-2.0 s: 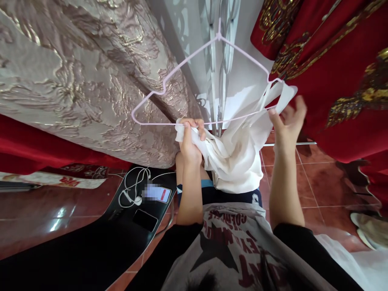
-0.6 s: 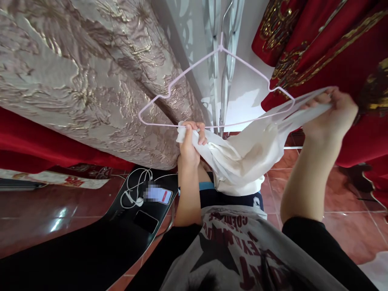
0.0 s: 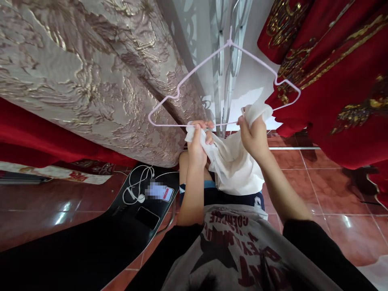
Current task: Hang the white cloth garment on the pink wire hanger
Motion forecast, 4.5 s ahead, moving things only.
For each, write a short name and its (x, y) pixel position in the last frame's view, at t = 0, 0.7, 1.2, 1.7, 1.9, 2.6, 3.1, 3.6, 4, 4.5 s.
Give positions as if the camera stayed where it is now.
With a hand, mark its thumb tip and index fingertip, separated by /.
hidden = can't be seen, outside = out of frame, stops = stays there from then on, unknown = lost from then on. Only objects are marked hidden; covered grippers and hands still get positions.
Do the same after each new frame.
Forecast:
white cloth garment: (235, 158) (223, 150) (241, 154) (252, 150) (251, 146) (237, 150) (234, 152) (232, 152) (231, 155) (225, 152)
pink wire hanger: (226, 91) (238, 89) (241, 86) (241, 86) (240, 84) (232, 80) (235, 86) stops
left hand: (202, 122)/(205, 129) (150, 108)/(138, 93) (192, 98)/(189, 99) (184, 94)/(185, 103) (185, 94)/(185, 104) (190, 96)/(186, 91) (212, 135)/(197, 129) (203, 131)/(199, 127) (211, 133)/(206, 123) (130, 117)/(138, 121)
right hand: (242, 118)/(243, 111) (249, 112)/(254, 106) (270, 112)/(267, 106) (333, 86)/(341, 81) (328, 82)/(311, 78) (233, 115)/(227, 105) (227, 120)/(231, 121) (229, 122)/(232, 124) stops

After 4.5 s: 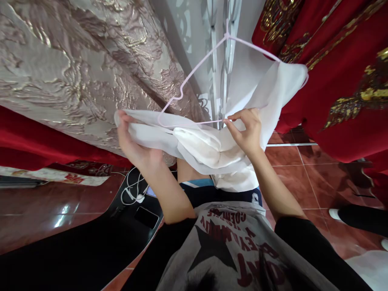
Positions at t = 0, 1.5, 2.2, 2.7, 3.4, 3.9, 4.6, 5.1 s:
white cloth garment: (221, 150) (234, 151) (241, 150) (231, 153) (218, 151) (228, 145) (244, 143) (229, 144)
pink wire hanger: (230, 85) (220, 89) (221, 88) (229, 85) (234, 84) (242, 80) (226, 84) (222, 82)
left hand: (122, 116)/(132, 120) (177, 117)/(184, 127) (177, 117)/(184, 126) (183, 117)/(189, 126) (146, 110)/(157, 112) unknown

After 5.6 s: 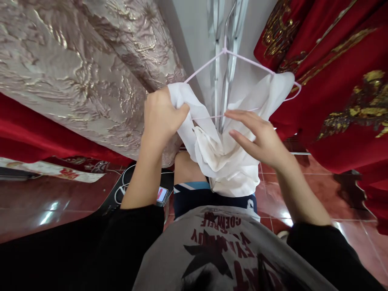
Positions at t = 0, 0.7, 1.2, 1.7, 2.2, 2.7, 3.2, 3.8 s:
white cloth garment: (226, 150) (219, 150) (225, 162) (234, 149) (232, 152) (237, 153) (232, 158) (218, 155)
pink wire hanger: (227, 89) (228, 92) (219, 95) (219, 93) (217, 94) (220, 94) (224, 95) (229, 93)
left hand: (181, 104)/(174, 99) (145, 106)/(142, 88) (184, 131)/(181, 123) (199, 119)/(202, 121) (197, 117)/(198, 120) (197, 115)/(197, 121) (203, 116)/(203, 126) (153, 130)/(147, 123)
right hand: (233, 134)/(224, 117) (228, 121)/(226, 122) (227, 130)/(220, 128) (263, 128)/(286, 115) (254, 123)/(256, 130) (289, 92)/(283, 92) (259, 121)/(254, 108) (238, 118)/(239, 116)

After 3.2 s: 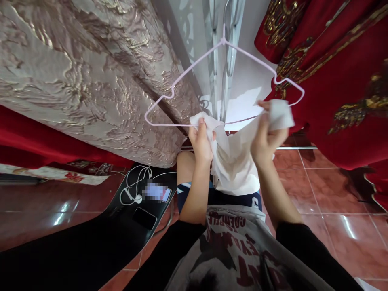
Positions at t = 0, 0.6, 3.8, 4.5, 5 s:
white cloth garment: (235, 158) (220, 155) (228, 149) (231, 148) (233, 149)
pink wire hanger: (224, 91) (229, 89) (223, 87) (230, 81) (227, 90)
left hand: (203, 114)/(203, 124) (151, 132)/(144, 124) (188, 95)/(190, 74) (183, 115)/(171, 99) (201, 133)/(195, 125)
right hand: (263, 117)/(257, 103) (240, 114)/(241, 113) (274, 95)/(302, 93) (217, 119)/(214, 110) (217, 124)/(214, 127)

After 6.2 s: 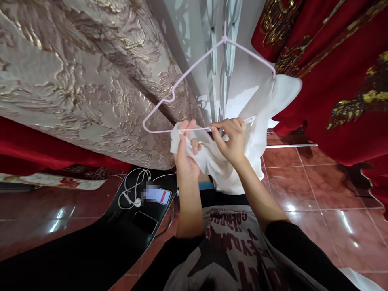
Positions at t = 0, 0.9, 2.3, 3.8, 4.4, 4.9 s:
white cloth garment: (233, 158) (233, 153) (227, 156) (241, 146) (233, 144) (237, 143)
pink wire hanger: (222, 91) (223, 92) (231, 89) (234, 79) (222, 85) (227, 83)
left hand: (181, 132)/(184, 128) (187, 127)/(190, 134) (190, 130)/(192, 131) (178, 104)/(161, 117) (162, 92)/(150, 108) (168, 96)/(157, 109)
right hand: (213, 128)/(211, 129) (259, 117)/(259, 121) (234, 119)/(232, 128) unknown

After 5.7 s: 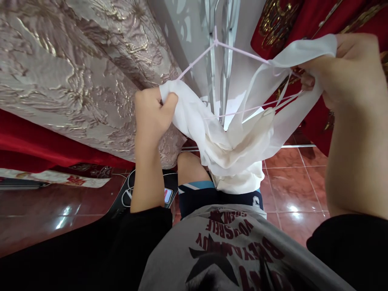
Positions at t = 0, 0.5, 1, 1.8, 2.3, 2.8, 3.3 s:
white cloth garment: (236, 141) (238, 143) (238, 145) (227, 145) (229, 147) (227, 145) (219, 145)
left hand: (171, 99)/(160, 111) (170, 98)/(158, 111) (168, 97)/(157, 111) (181, 93)/(165, 109) (192, 107)/(184, 101) (208, 136)/(183, 121) (156, 108)/(153, 116)
right hand: (299, 66)/(303, 69) (319, 65)/(322, 63) (308, 72)/(327, 80) (270, 99)/(300, 107) (221, 113)/(220, 105) (216, 125)/(215, 124) (219, 120)/(220, 124)

